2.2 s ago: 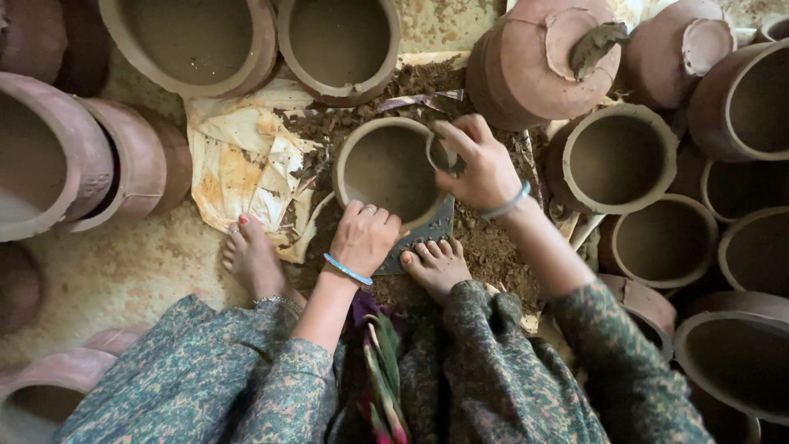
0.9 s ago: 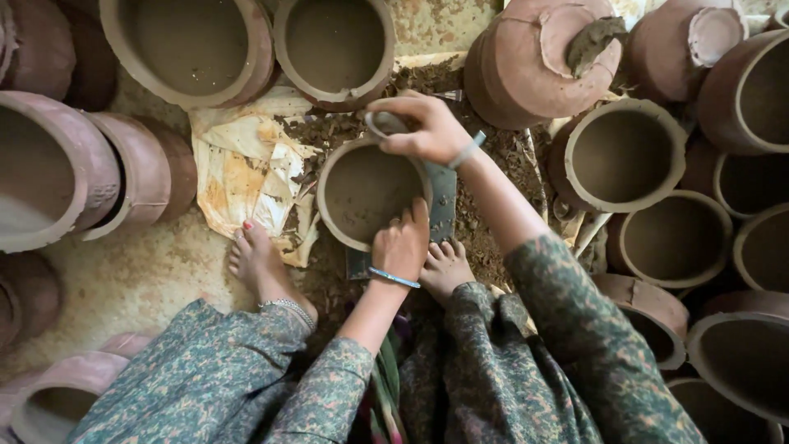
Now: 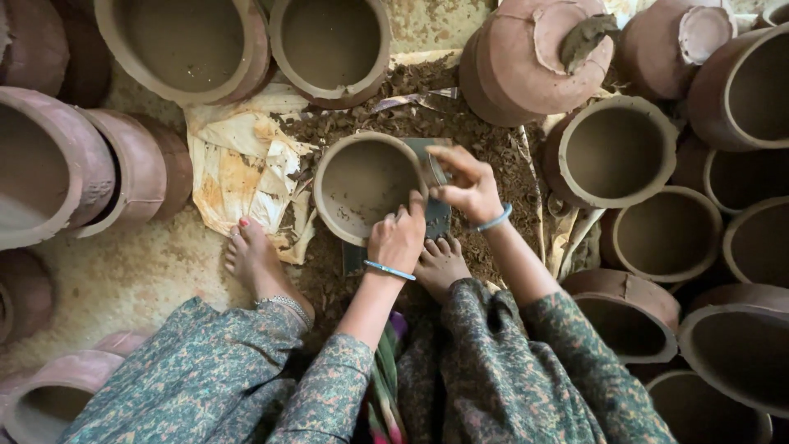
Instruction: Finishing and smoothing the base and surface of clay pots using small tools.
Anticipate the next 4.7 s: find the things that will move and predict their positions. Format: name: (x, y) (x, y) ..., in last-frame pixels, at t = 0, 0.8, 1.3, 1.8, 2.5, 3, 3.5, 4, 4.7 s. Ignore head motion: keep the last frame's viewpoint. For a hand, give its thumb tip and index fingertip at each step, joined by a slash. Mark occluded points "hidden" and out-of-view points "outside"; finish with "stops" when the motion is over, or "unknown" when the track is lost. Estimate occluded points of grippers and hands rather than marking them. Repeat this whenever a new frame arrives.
small round clay pot: (370, 189) (366, 191) (366, 191) (364, 189) (363, 187) (355, 196) (348, 200) (351, 204) (358, 199)
metal ring scraper: (438, 170) (503, 222) (408, 195) (322, 228) (327, 232) (307, 175) (355, 203) (317, 171) (356, 152)
left hand: (412, 216)/(411, 192) (329, 208)/(293, 165) (368, 255)/(295, 221) (366, 243)/(320, 207) (360, 236)/(308, 205) (375, 250)/(305, 207) (381, 263)/(304, 212) (380, 253)/(362, 248) (384, 247)/(367, 247)
right hand: (437, 196)/(430, 154) (504, 238)/(505, 202) (389, 222)/(406, 165) (321, 256)/(314, 200) (329, 260)/(319, 212) (297, 200)/(314, 151) (355, 224)/(330, 177) (335, 196)/(288, 158) (372, 176)/(331, 131)

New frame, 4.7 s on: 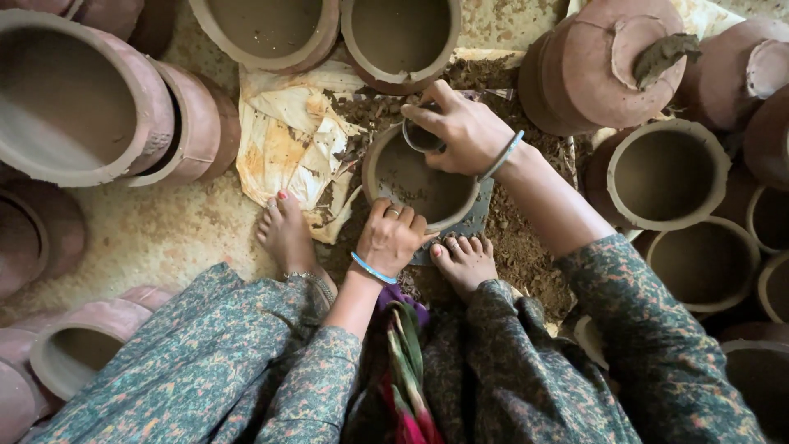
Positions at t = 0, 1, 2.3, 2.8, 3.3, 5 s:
small round clay pot: (420, 178) (428, 177) (438, 178) (444, 180) (449, 171) (673, 249)
metal ring scraper: (423, 132) (485, 159) (492, 201) (460, 138) (521, 234) (656, 212)
left hand: (428, 232)/(412, 230) (429, 228)/(424, 230) (456, 231)/(433, 230) (434, 242)/(417, 224) (457, 226)/(444, 225) unknown
right hand: (432, 158)/(404, 108) (483, 188)/(475, 131) (487, 225)/(489, 177) (455, 164)/(451, 107) (509, 253)/(526, 212) (647, 223)/(659, 177)

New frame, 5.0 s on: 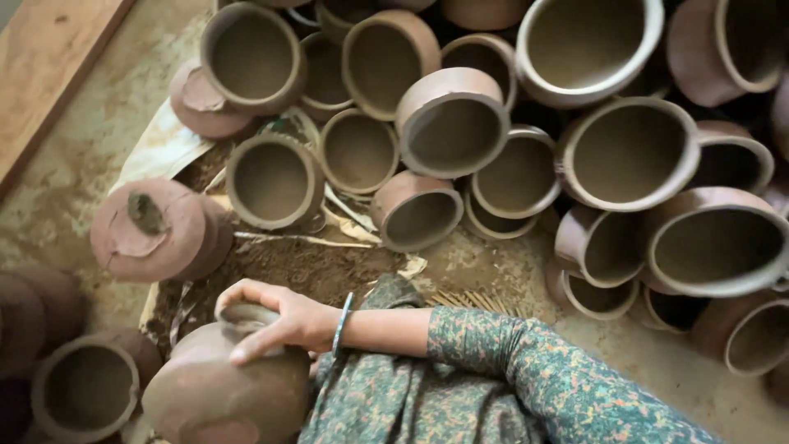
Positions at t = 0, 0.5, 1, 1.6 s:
small round clay pot: (228, 388) (351, 131) (506, 48) (479, 62)
metal ring scraper: (248, 321) (317, 153) (497, 84) (489, 99)
right hand: (238, 355)/(220, 315) (343, 198)/(314, 161) (494, 85)/(493, 83) (502, 100)/(491, 82)

